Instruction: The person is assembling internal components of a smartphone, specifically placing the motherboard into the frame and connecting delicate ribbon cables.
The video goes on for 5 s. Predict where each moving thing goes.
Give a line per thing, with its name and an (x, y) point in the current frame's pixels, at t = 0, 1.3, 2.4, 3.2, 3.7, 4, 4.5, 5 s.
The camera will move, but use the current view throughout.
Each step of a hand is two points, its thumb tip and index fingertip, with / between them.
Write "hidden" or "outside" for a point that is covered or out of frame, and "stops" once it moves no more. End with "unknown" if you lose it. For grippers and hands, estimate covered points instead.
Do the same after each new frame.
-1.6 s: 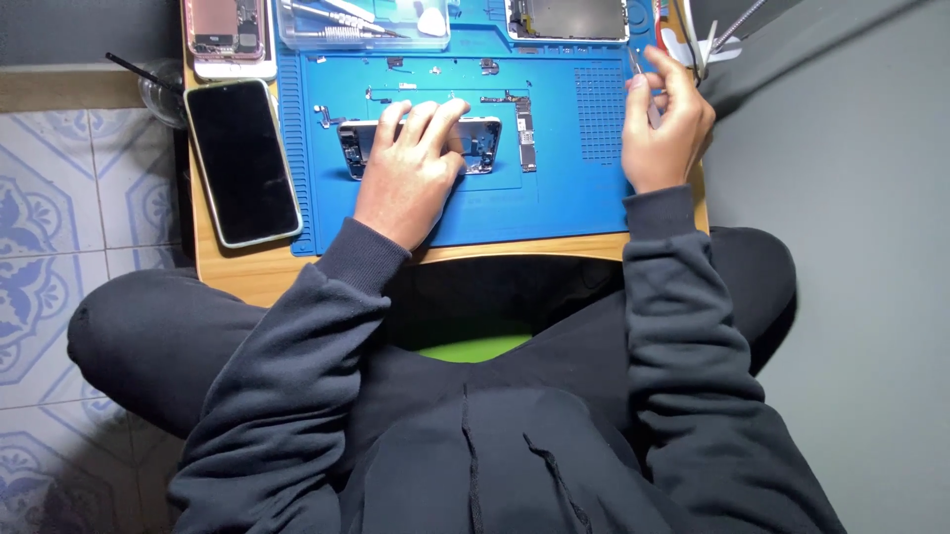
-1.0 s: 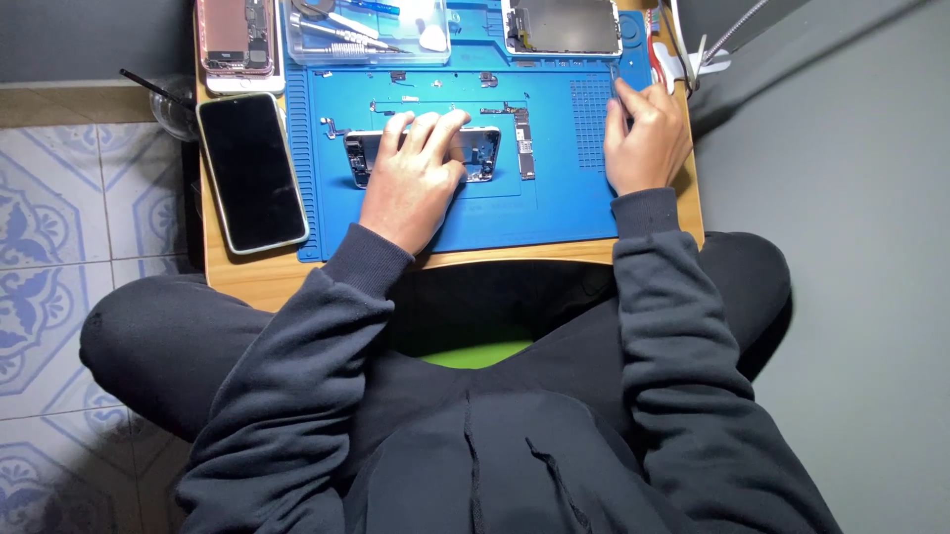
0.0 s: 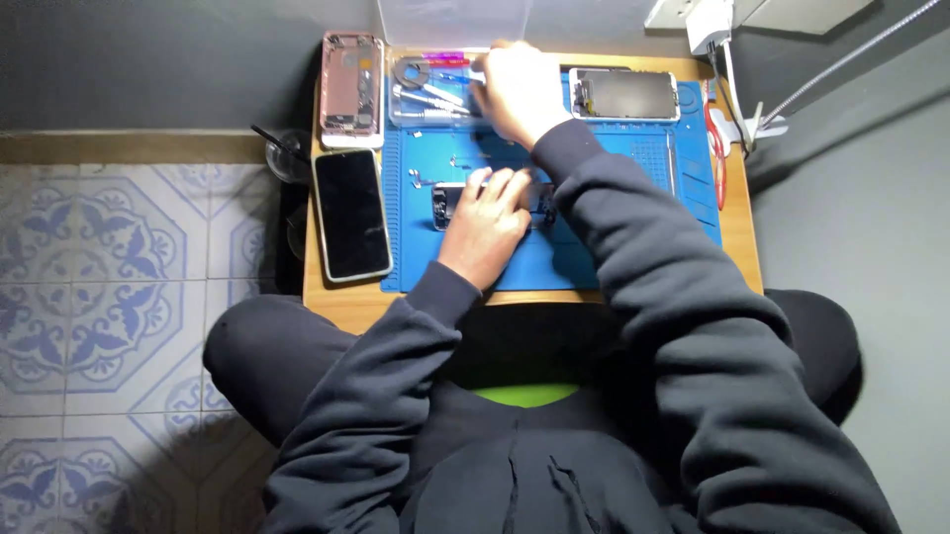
blue plastic pry tool: (457, 74) (578, 213) (557, 198) (554, 200) (554, 194) (547, 198) stops
right hand: (468, 82)/(479, 65) (556, 217)/(567, 200) (541, 213)/(569, 188) (540, 214)/(566, 191) (544, 196)/(561, 184) (548, 182)/(557, 179) (544, 180)/(546, 173) (544, 177)/(546, 172)

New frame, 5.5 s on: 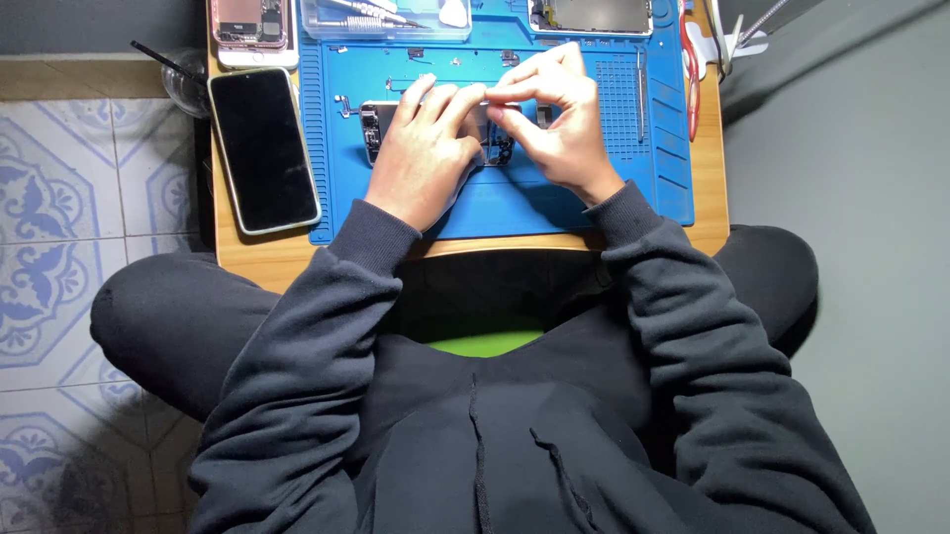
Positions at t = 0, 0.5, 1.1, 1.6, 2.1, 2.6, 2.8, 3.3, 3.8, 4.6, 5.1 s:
blue plastic pry tool: (490, 125) (490, 126) (489, 125) (491, 126) (493, 125) (589, 93) (550, 135) (535, 141) stops
left hand: (477, 142)/(475, 145) (475, 142)/(475, 141) (476, 141)/(473, 139) (473, 137)/(472, 136) (475, 141)/(475, 145) (468, 142)/(469, 149) (482, 151)/(482, 157) (469, 142)/(476, 149) (466, 154)/(477, 138) (467, 140)/(454, 139) (462, 141)/(459, 143)
right hand: (486, 106)/(488, 98) (483, 108)/(491, 99) (482, 115)/(489, 104) (485, 116)/(495, 107) (490, 111)/(499, 102) (579, 98)/(556, 82) (517, 142)/(519, 127) (513, 145)/(519, 149) stops

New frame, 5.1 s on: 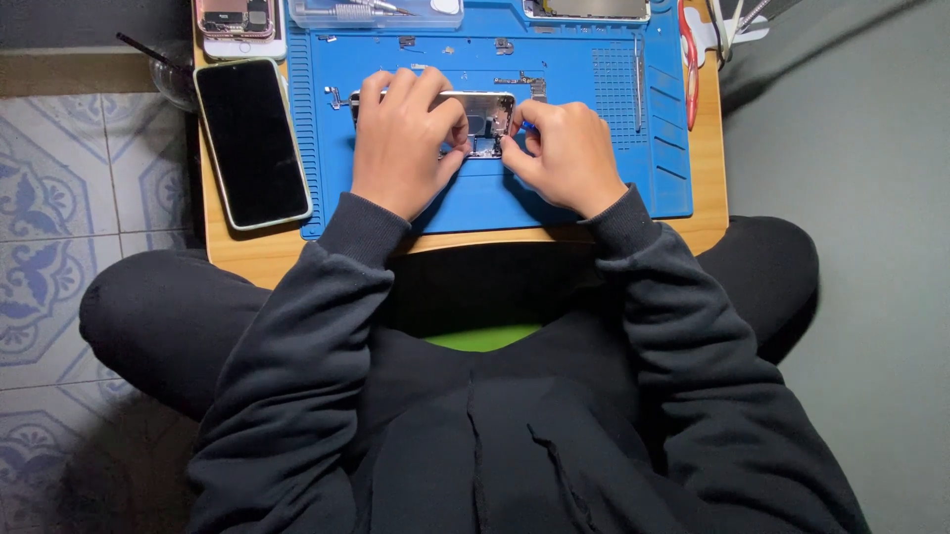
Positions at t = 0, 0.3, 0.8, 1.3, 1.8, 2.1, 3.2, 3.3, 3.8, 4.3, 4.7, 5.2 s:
open phone frame: (433, 126) (433, 127) (435, 124) (433, 123) (434, 125) (448, 141) stops
metal tweezers: (640, 85) (640, 85) (640, 85) (640, 85) (640, 85) (640, 85) (640, 85) (640, 85) (640, 85) (640, 85) (655, 64) (701, 47)
blue plastic pry tool: (527, 128) (529, 130) (543, 117) (560, 102) (582, 82) (607, 74) outside outside stops
left hand: (455, 133)/(451, 134) (435, 135)/(443, 139) (440, 135)/(446, 147) (443, 138)/(449, 146) (452, 148)/(462, 148) (467, 160)/(473, 161) (487, 176)/(479, 158) (485, 174)/(482, 165) (481, 176)/(476, 176) stops
right hand: (511, 140)/(519, 143) (507, 140)/(522, 146) (483, 168)/(480, 161) (480, 168)/(480, 159) (578, 86)/(560, 55) (590, 66)/(589, 40) outside outside outside/(551, 12) (636, 71)/(649, 67) (651, 67)/(654, 72) (693, 49)/(694, 43)

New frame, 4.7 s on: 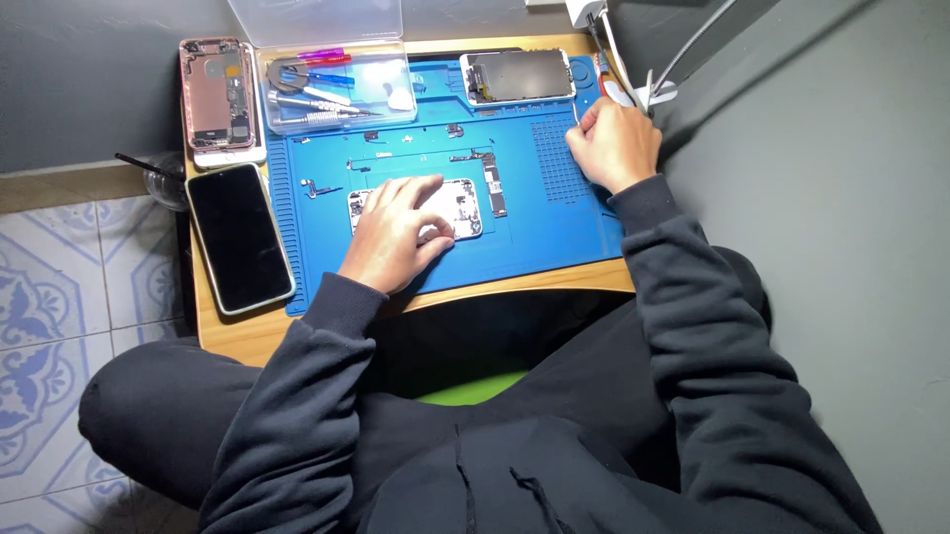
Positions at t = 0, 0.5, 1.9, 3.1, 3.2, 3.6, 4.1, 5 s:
metal tweezers: (580, 131) (617, 112) (484, 196) (489, 193) (488, 193) (489, 192) (483, 194) (482, 210)
left hand: (449, 241)/(444, 240) (450, 242)/(443, 237) (454, 206)/(451, 185) (442, 198)/(454, 192) (440, 196)/(452, 191) (440, 197)/(452, 192) (448, 200)/(451, 180) (423, 243)/(421, 225)
right hand: (583, 130)/(587, 134) (617, 112)/(616, 108) (484, 194)/(479, 193) (488, 189)/(487, 190) (488, 189)/(487, 190) (488, 189)/(487, 189) (492, 189)/(483, 191) (487, 210)/(483, 212)

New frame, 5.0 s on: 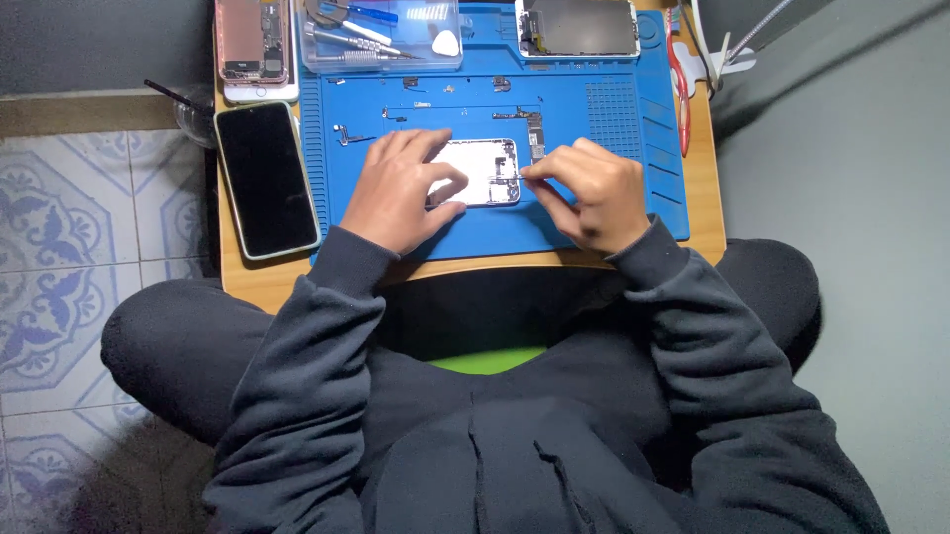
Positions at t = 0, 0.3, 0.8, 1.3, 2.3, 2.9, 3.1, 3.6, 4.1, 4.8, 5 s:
metal tweezers: (531, 177) (520, 185) (522, 192) (523, 192) (524, 193) (554, 165) (544, 164) (576, 204) (549, 209) (534, 215) (533, 215)
left hand: (457, 206)/(457, 187) (460, 207)/(461, 189) (458, 206)/(460, 191) (462, 202)/(466, 185) (459, 199)/(468, 183) (457, 196)/(463, 186) (456, 193)/(463, 184) (476, 180)/(477, 182) (475, 181)/(473, 182) (476, 182)/(473, 190) (476, 181)/(471, 190)
right hand: (532, 177)/(528, 179) (522, 190)/(520, 193) (524, 196)/(521, 194) (522, 193)/(524, 192) (518, 194)/(521, 193) (555, 169)/(555, 151) (555, 174)/(537, 182) (556, 186)/(535, 195) (525, 188)/(514, 182) (510, 200)/(501, 196) (508, 200)/(501, 196)

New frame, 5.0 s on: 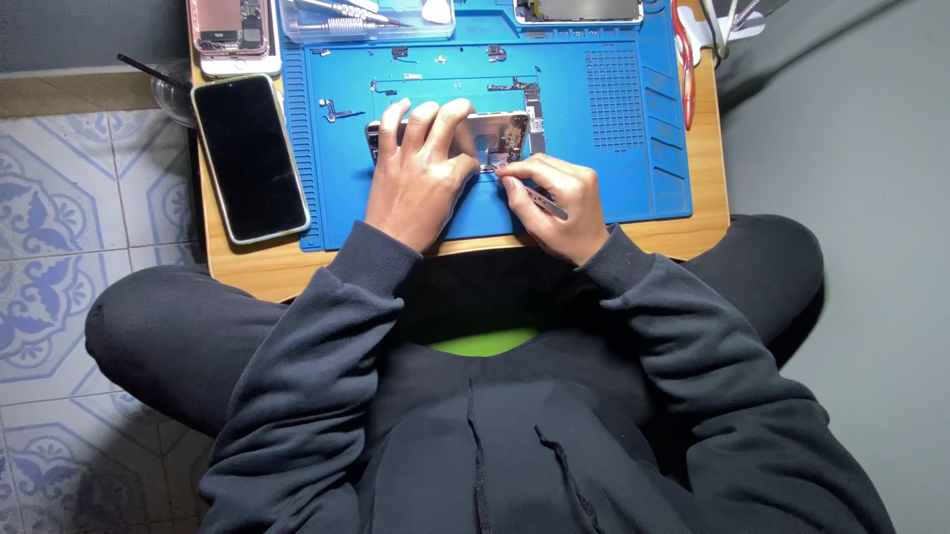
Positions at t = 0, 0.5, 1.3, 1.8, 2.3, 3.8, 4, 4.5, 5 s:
metal tweezers: (531, 194) (530, 192) (696, 64) (654, 72) (651, 72) (620, 86) (607, 90) (607, 89) (628, 93)
right hand: (506, 179)/(498, 175) (506, 177)/(498, 173) (669, 57)/(666, 40) (633, 64)/(627, 71) (631, 64)/(623, 74) (598, 77)/(597, 77) (586, 81)/(587, 78) (586, 83)/(587, 81) (606, 82)/(602, 85)

